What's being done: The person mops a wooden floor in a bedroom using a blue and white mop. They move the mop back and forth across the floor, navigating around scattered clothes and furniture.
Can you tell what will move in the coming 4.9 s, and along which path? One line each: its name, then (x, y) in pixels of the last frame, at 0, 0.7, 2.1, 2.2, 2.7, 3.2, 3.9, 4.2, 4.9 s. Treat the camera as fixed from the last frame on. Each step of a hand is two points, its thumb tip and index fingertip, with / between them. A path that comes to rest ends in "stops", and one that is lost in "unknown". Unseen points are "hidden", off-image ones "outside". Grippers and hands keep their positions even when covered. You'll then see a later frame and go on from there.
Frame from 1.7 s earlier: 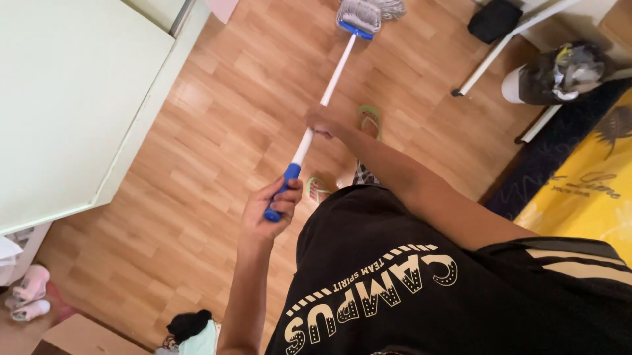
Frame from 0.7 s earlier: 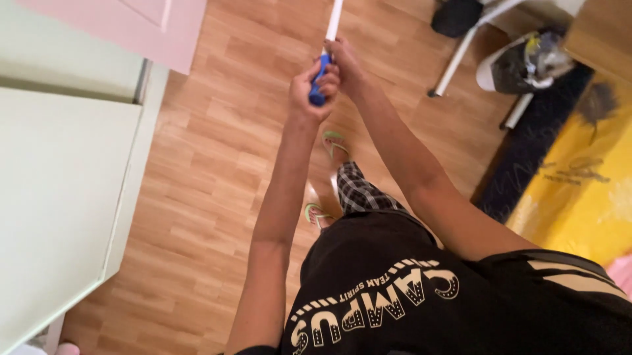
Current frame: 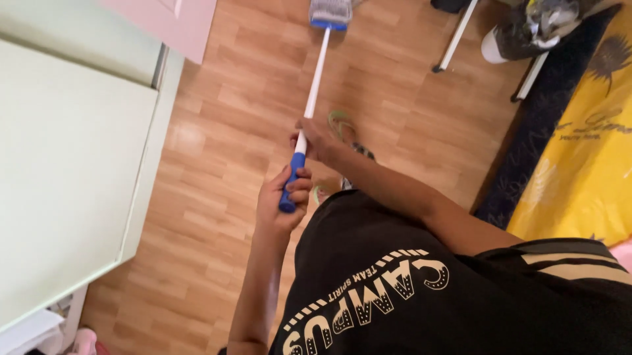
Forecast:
blue and white mop: (315, 84) (338, 127) (417, 87) (447, 94) (496, 138) (495, 146) (433, 17) (436, 33) (485, 67)
left hand: (291, 163)/(298, 166) (325, 220)/(324, 214) (408, 124)/(407, 130) (430, 133)/(435, 140) (506, 158)/(507, 164) (501, 162)/(518, 167) (450, 65)/(439, 64) (465, 92)/(472, 59) (557, 94)/(545, 93)
right hand: (295, 125)/(299, 126) (312, 170)/(313, 172) (424, 167)/(423, 158) (444, 164)/(443, 154) (558, 245)/(549, 212) (586, 236)/(582, 210) (487, 68)/(482, 51) (492, 99)/(483, 76) (595, 95)/(580, 100)

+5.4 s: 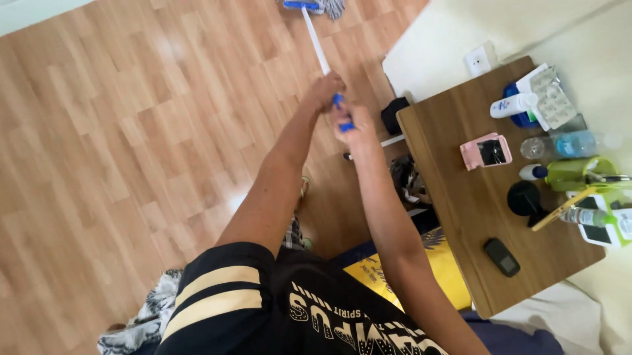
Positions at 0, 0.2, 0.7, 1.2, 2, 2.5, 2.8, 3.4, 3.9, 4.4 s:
blue and white mop: (319, 49) (314, 39) (304, 123) (285, 92) (247, 174) (210, 127) (180, 51) (171, 74) (184, 179) (165, 136)
left hand: (345, 98)/(352, 90) (330, 93)/(333, 89) (329, 174)/(334, 170) (318, 139)/(321, 132) (295, 223)/(294, 222) (263, 164)/(266, 166) (234, 101)/(235, 101) (217, 123)/(209, 119) (229, 204)/(225, 194) (224, 146)/(223, 145)
right hand: (338, 105)/(338, 106) (324, 100)/(327, 101) (332, 202)/(335, 185) (318, 154)/(319, 147) (293, 269)/(301, 240) (262, 196)/(264, 188) (222, 110)/(228, 112) (178, 141)/(190, 137) (196, 233)/(209, 231) (198, 170)/(206, 166)

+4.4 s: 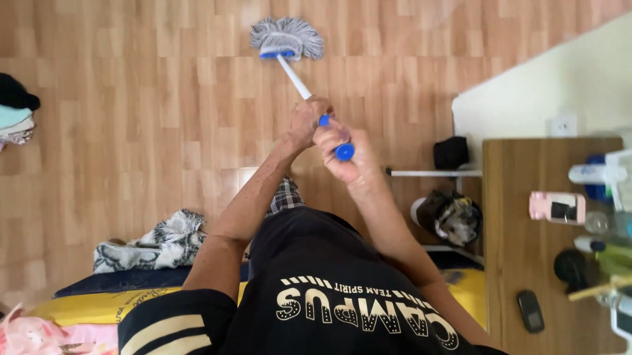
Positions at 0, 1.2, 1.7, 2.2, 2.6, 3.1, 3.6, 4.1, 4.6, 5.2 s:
blue and white mop: (301, 87) (275, 21) (260, 56) outside (233, 6) (219, 104) (197, 92) outside (174, 19) (144, 118)
left hand: (331, 116)/(329, 115) (304, 72)/(301, 73) (297, 103)/(292, 102) (252, 30)/(260, 20) (246, 33)/(259, 35) (250, 112)/(250, 95) (232, 101)/(229, 89) (217, 23)/(230, 15) (226, 58)/(219, 56) (208, 149)/(209, 147)
right hand: (331, 123)/(335, 122) (284, 70)/(288, 78) (282, 101)/(290, 109) (233, 19)/(242, 19) (240, 52)/(239, 55) (204, 161)/(190, 153) (154, 140)/(151, 131) (173, 2)/(169, 2) (152, 65)/(150, 71) (139, 183)/(149, 191)

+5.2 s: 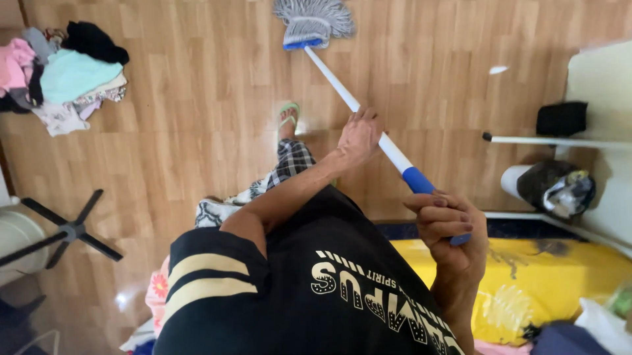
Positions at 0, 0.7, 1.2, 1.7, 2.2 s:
blue and white mop: (355, 106) outside outside (275, 46) outside
left hand: (377, 132)/(378, 129) outside (341, 10)/(329, 19) (340, 69)/(329, 81) outside
right hand: (442, 193)/(444, 200) outside (325, 11)/(298, 5) (340, 82)/(311, 74) outside

